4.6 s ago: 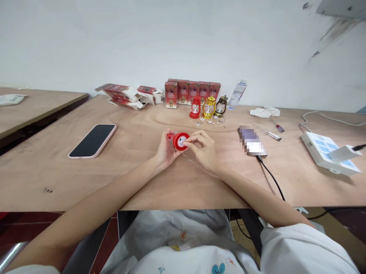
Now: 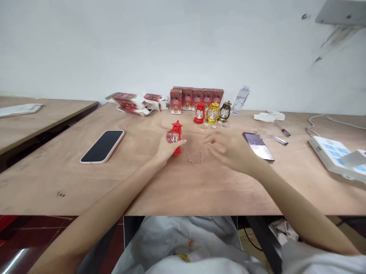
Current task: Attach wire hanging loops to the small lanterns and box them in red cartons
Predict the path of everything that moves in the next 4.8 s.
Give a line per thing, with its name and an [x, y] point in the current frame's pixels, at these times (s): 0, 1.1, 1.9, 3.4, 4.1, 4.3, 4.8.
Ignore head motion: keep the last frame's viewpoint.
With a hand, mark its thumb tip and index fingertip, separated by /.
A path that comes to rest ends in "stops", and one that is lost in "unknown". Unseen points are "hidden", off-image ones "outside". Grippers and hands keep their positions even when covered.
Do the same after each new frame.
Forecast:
red mini lantern: [176, 138] [180, 139] [188, 145] [194, 148] [194, 148] [191, 143] [188, 140]
bent wire hanging loop: [196, 161] [189, 162] [204, 149] [207, 147] [208, 146] [206, 141] [189, 142]
left hand: [187, 141]/[178, 133] [181, 149]/[180, 130] [185, 154]/[189, 135] [189, 158]/[195, 137] [189, 155]/[196, 137] [188, 152]/[192, 133] [194, 151]/[183, 126]

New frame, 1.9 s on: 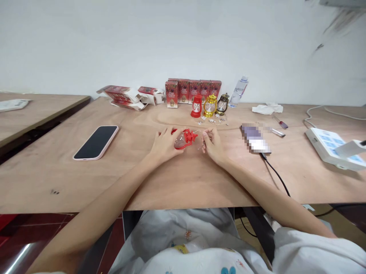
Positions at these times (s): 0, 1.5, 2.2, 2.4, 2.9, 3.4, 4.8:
red mini lantern: [184, 139] [190, 142] [191, 142] [188, 137] [184, 134] [203, 134] [205, 132]
bent wire hanging loop: [200, 142] [203, 141] [204, 140] [201, 134] [184, 136] [202, 134] hidden
red printed carton: [117, 91] [117, 91] [117, 91] [117, 91] [117, 91] [117, 91] [175, 129]
left hand: [182, 148]/[185, 129] [185, 152]/[191, 131] [185, 149]/[192, 131] [184, 146]/[188, 127] [190, 145]/[178, 120] [180, 138]/[176, 125] [174, 135]/[173, 125]
right hand: [202, 131]/[205, 135] [206, 133]/[204, 134] [203, 135]/[201, 135] [207, 127]/[205, 132] [191, 142]/[196, 128] [197, 135]/[201, 129] [184, 156]/[178, 139]

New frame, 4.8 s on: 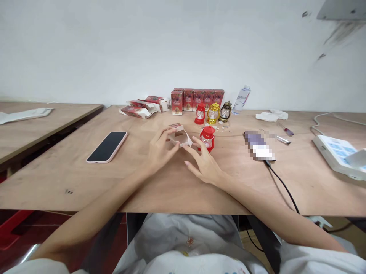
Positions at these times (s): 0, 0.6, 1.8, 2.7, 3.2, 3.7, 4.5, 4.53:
red printed carton: [179, 135] [177, 141] [179, 144] [171, 149] [174, 148] [172, 152] stops
left hand: [178, 141]/[177, 132] [174, 143]/[173, 131] [181, 153]/[183, 143] [178, 160]/[176, 162] [183, 165]/[183, 150] [183, 166]/[188, 146] [184, 162]/[185, 149] [184, 162]/[185, 149]
right hand: [187, 161]/[182, 145] [190, 158]/[189, 161] [192, 158]/[191, 162] [195, 155]/[191, 158] [197, 156]/[191, 158] [195, 162]/[190, 163] [189, 160]/[190, 155] [189, 160]/[190, 155]

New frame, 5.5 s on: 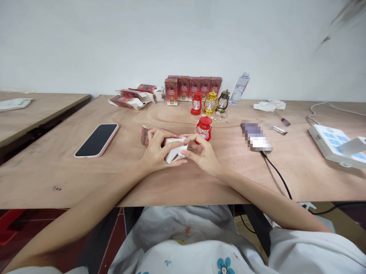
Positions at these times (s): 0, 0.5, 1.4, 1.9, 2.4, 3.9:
red printed carton: [170, 146] [172, 147] [173, 149] [159, 137] [162, 136] [187, 163]
left hand: [186, 160]/[182, 144] [187, 164]/[183, 140] [188, 165]/[183, 140] [167, 150]/[152, 121] [129, 112]/[154, 115] [168, 150]/[186, 126]
right hand: [181, 154]/[186, 146] [181, 153]/[189, 146] [180, 151]/[185, 142] [188, 141]/[183, 134] [182, 155]/[178, 161] unknown

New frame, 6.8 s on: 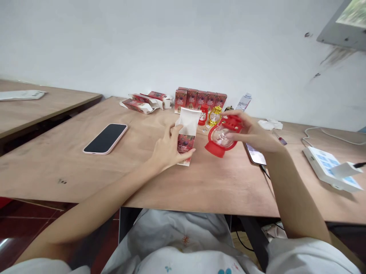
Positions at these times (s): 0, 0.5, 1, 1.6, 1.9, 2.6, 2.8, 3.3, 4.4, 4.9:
red mini lantern: [223, 135] [199, 113] [197, 123] [195, 131] [194, 137] [191, 139] [191, 139] hidden hidden hidden
red printed carton: [185, 143] [192, 145] [196, 146] [197, 146] [197, 146] [197, 147] [196, 147] [196, 150] [189, 111] [190, 104]
left hand: [191, 150]/[182, 128] [193, 150]/[187, 134] [192, 149]/[188, 139] [188, 145]/[179, 123] [194, 156]/[187, 126] [191, 156]/[192, 128] [191, 157]/[192, 123] [194, 157]/[191, 132] unknown
right hand: [223, 136]/[217, 117] [205, 106]/[208, 87] unknown

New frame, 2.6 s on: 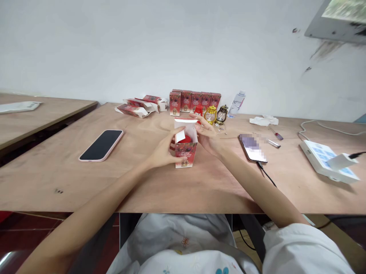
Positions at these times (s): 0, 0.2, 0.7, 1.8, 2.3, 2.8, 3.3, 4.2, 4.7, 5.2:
red printed carton: [185, 149] [185, 150] [183, 153] [183, 112] [184, 105] stops
red mini lantern: [198, 110] [198, 110] [198, 110] [198, 110] [198, 110] [194, 118] [174, 131] [169, 136] [168, 132] [174, 136]
bent wire hanging loop: hidden hidden hidden hidden hidden hidden [204, 127] [191, 147] [185, 157] [179, 155]
small white battery cover: hidden hidden hidden hidden hidden [200, 131] [200, 131] [199, 130] [188, 149] [188, 149]
right hand: [193, 126]/[186, 117] [189, 130]/[184, 118] [184, 137]/[176, 138] [183, 113]/[185, 100] [185, 106]/[185, 93] [195, 112]/[195, 107] [177, 132]/[179, 133] [188, 139]/[190, 133] [189, 162]/[181, 158] [188, 157]/[183, 157]

